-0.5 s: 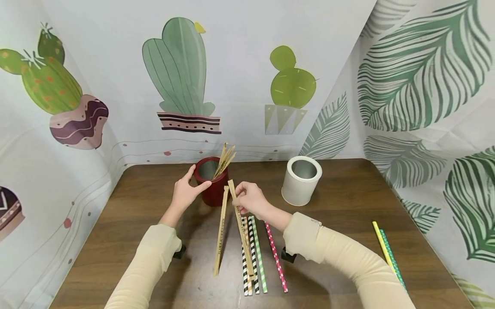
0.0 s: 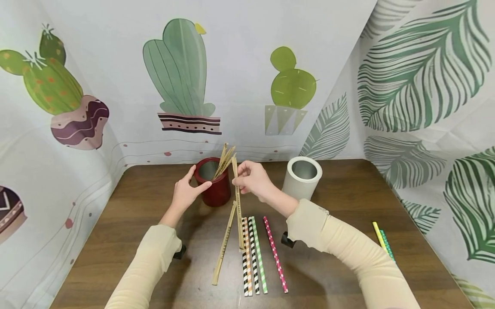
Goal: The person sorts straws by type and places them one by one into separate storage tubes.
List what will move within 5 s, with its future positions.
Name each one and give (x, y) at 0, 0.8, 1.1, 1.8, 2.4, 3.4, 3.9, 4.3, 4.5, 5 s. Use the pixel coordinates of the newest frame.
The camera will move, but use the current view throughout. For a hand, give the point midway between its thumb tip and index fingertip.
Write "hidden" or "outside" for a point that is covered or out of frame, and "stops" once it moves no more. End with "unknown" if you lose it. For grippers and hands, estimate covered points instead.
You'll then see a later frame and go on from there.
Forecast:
brown paper-wrapped straw: (238, 203) (233, 157) (232, 146) (229, 158) (223, 168) hidden hidden hidden hidden hidden
right hand: (236, 180) (242, 135) (246, 130) (241, 148) (228, 161) (231, 161) (235, 178) (232, 193) (231, 202) (228, 213)

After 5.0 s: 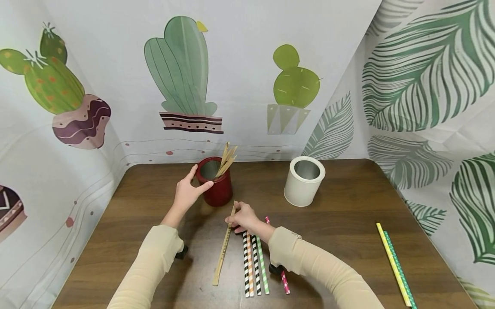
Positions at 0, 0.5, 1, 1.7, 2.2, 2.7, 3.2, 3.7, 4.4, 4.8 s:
brown paper-wrapped straw: (226, 243) (222, 244) (220, 244) (229, 249) (225, 253) (228, 239) (230, 209) (230, 175) (241, 147) (235, 156)
right hand: (230, 214) (224, 219) (224, 220) (221, 229) (219, 232) (226, 216) (232, 187) (240, 154) (255, 138) (246, 149)

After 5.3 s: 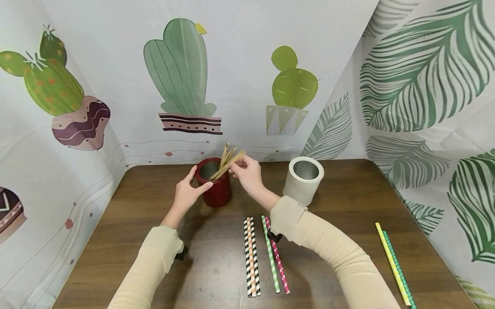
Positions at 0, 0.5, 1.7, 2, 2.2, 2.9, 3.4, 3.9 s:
left hand: (204, 174) (204, 174) (203, 174) (203, 174) (203, 174) (199, 193) (214, 207) (234, 219)
right hand: (231, 164) (224, 172) (254, 179) (267, 174) (277, 169) (319, 158) (324, 164) (322, 168)

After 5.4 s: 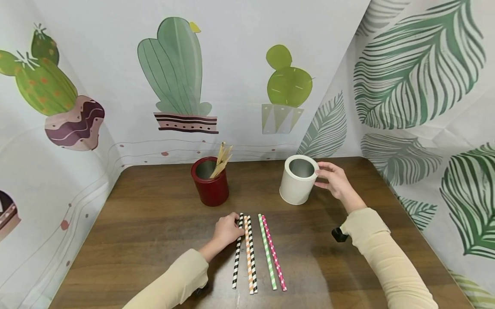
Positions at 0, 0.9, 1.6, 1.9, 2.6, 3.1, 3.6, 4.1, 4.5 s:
black-and-white striped straw: (237, 251) (253, 211) (274, 165) (278, 154) (286, 152) (291, 163) (292, 167) (294, 164) (294, 164)
left hand: (241, 226) (251, 187) (263, 146) (265, 137) (276, 137) (285, 150) (287, 154) (275, 165) (262, 178)

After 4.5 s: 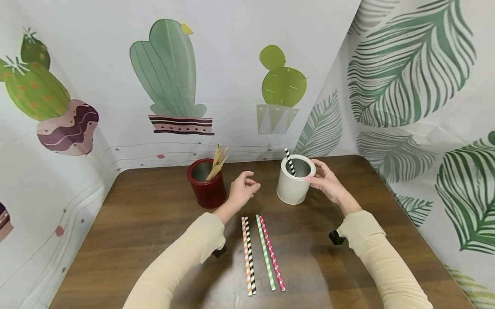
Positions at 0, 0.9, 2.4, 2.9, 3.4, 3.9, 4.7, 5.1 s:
orange-and-white striped straw: (246, 256) (246, 256) (234, 251) (244, 231) (264, 199) (274, 159) (279, 154) (283, 160)
left hand: (258, 179) (242, 221) (239, 224) (248, 204) (262, 172) (262, 139) (270, 140) (276, 150)

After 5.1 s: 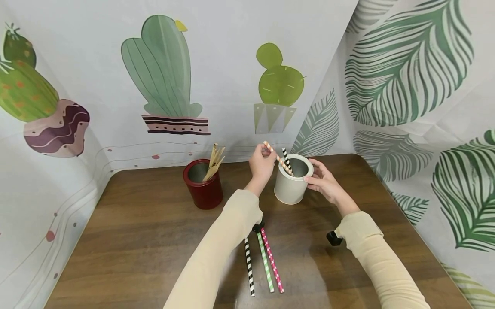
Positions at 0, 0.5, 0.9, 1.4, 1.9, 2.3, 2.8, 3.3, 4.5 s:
black-and-white striped straw: (248, 257) (248, 257) (248, 257) (248, 257) (248, 257) (248, 257) (247, 257) (238, 256) (261, 204)
left hand: (273, 150) (281, 157) (278, 158) (266, 172) (250, 202) (244, 220) (245, 227) (243, 227) (253, 178)

